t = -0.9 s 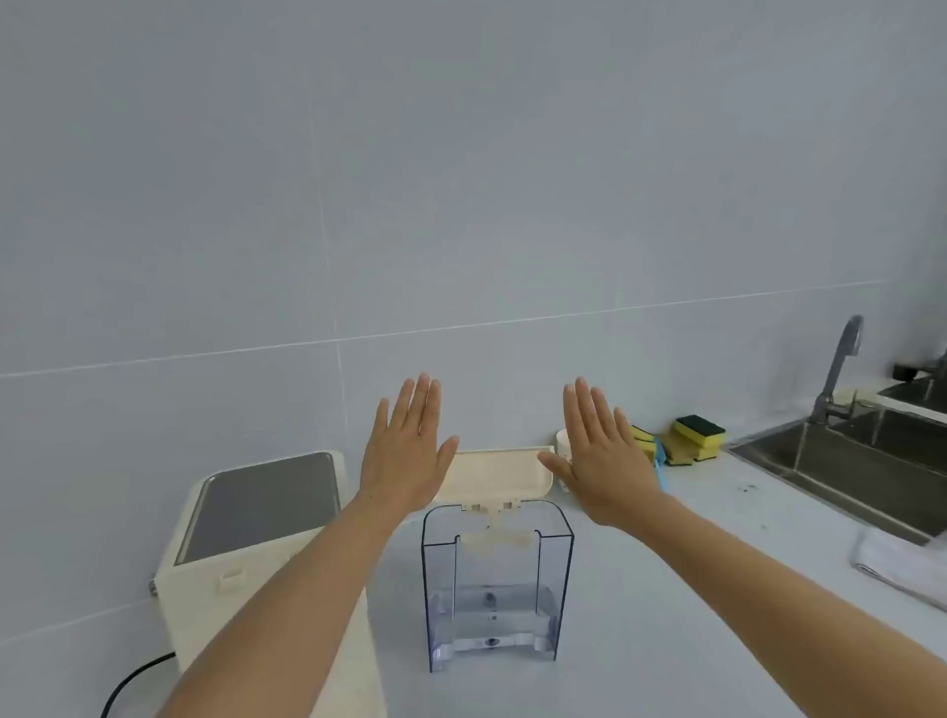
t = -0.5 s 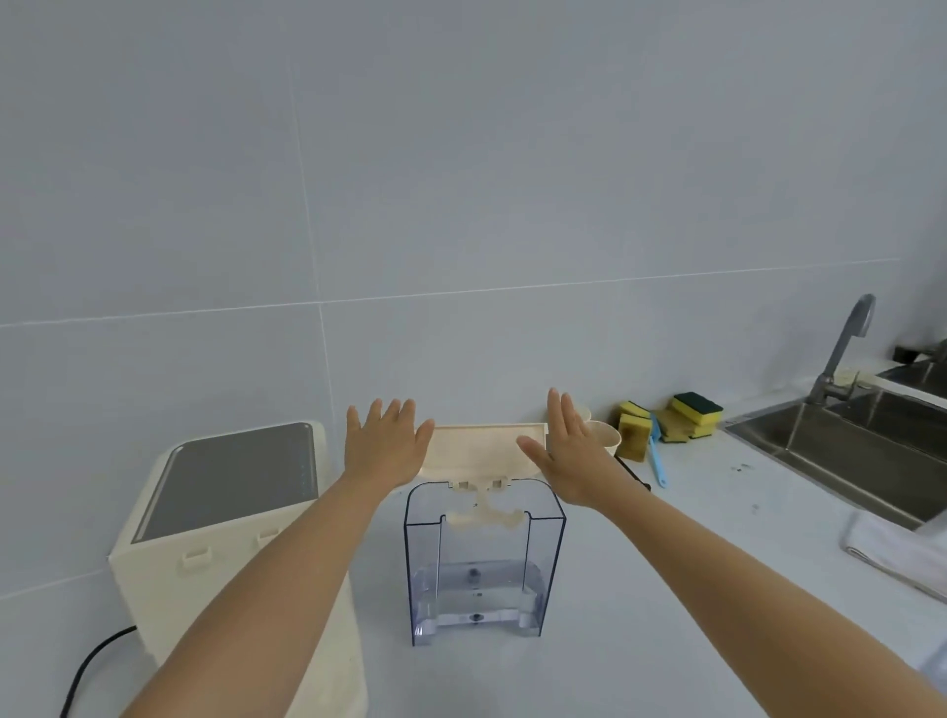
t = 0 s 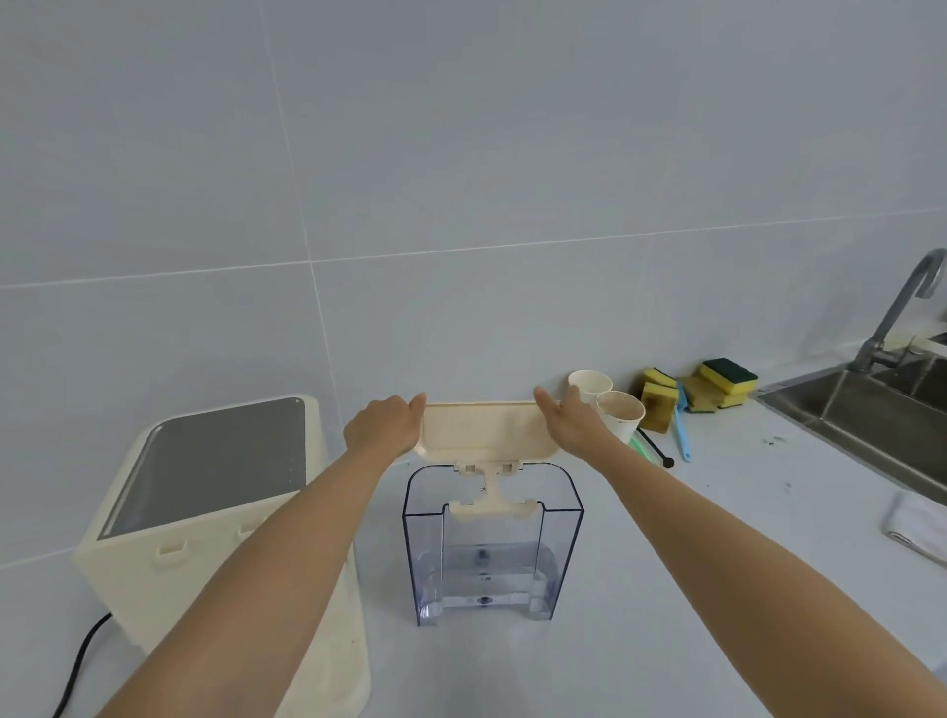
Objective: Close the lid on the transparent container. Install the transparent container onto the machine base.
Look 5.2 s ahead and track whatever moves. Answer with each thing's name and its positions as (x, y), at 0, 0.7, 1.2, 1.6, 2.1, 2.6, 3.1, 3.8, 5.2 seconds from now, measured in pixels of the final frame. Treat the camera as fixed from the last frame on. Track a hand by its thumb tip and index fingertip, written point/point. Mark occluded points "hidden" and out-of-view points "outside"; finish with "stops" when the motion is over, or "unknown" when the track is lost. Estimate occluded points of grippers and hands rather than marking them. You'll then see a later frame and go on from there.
transparent water tank with cream hinged lid: (490, 526) (488, 535) (489, 549) (489, 549) (489, 544) (490, 577) (490, 601) (492, 612) (480, 582)
left hand: (417, 391)/(393, 425) (419, 414)/(390, 458) (416, 480)/(391, 502) (415, 492)/(398, 511) (432, 494)/(409, 510) (429, 475)/(418, 483) (456, 461)/(448, 461) (552, 666)/(528, 601) (436, 609)/(386, 518)
right hand: (535, 387)/(565, 394) (554, 423)/(572, 443) (565, 494)/(574, 474) (565, 475)/(578, 468) (519, 459)/(531, 477) (523, 514)/(563, 538) (499, 552)/(555, 594) (450, 485)/(447, 475) (522, 604)/(558, 499)

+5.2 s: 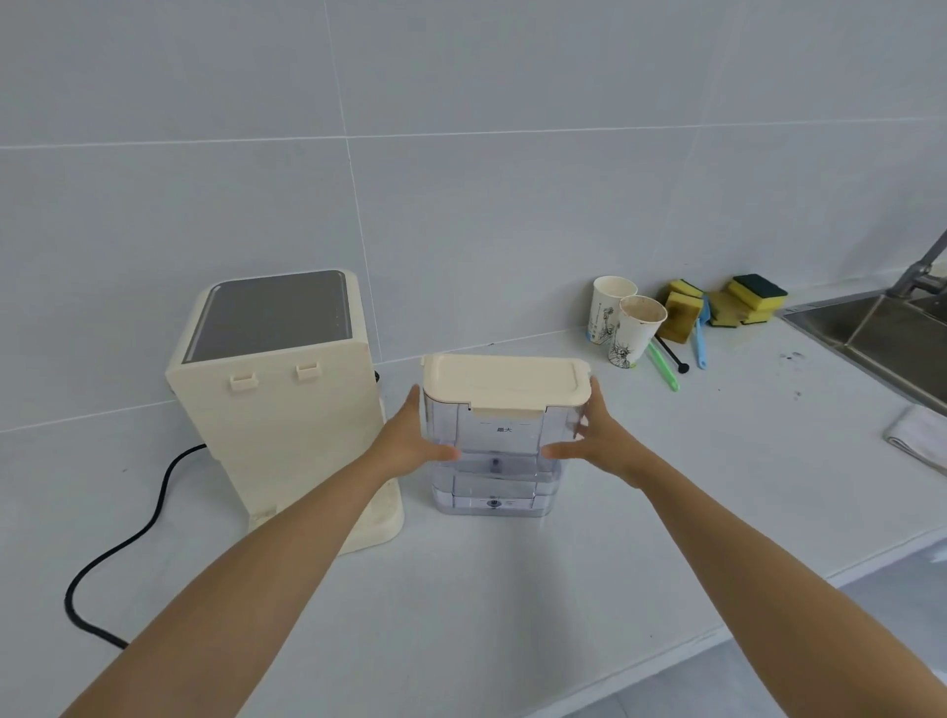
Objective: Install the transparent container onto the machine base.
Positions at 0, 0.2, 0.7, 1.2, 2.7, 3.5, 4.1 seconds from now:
transparent water tank with cream hinged lid: (502, 437) (502, 436) (500, 439) (370, 397) (297, 437) (299, 443) (299, 446)
left hand: (463, 452)/(420, 383) (464, 462)/(432, 407) (462, 468)/(441, 414) (326, 448)/(305, 408) (243, 487)/(238, 444) (248, 490)/(247, 445) (248, 494)/(252, 450)
right hand: (538, 452)/(577, 374) (535, 467)/(552, 408) (531, 478)/(550, 433) (413, 422)/(427, 378) (337, 464)/(361, 420) (340, 469)/(366, 422) (344, 473)/(367, 432)

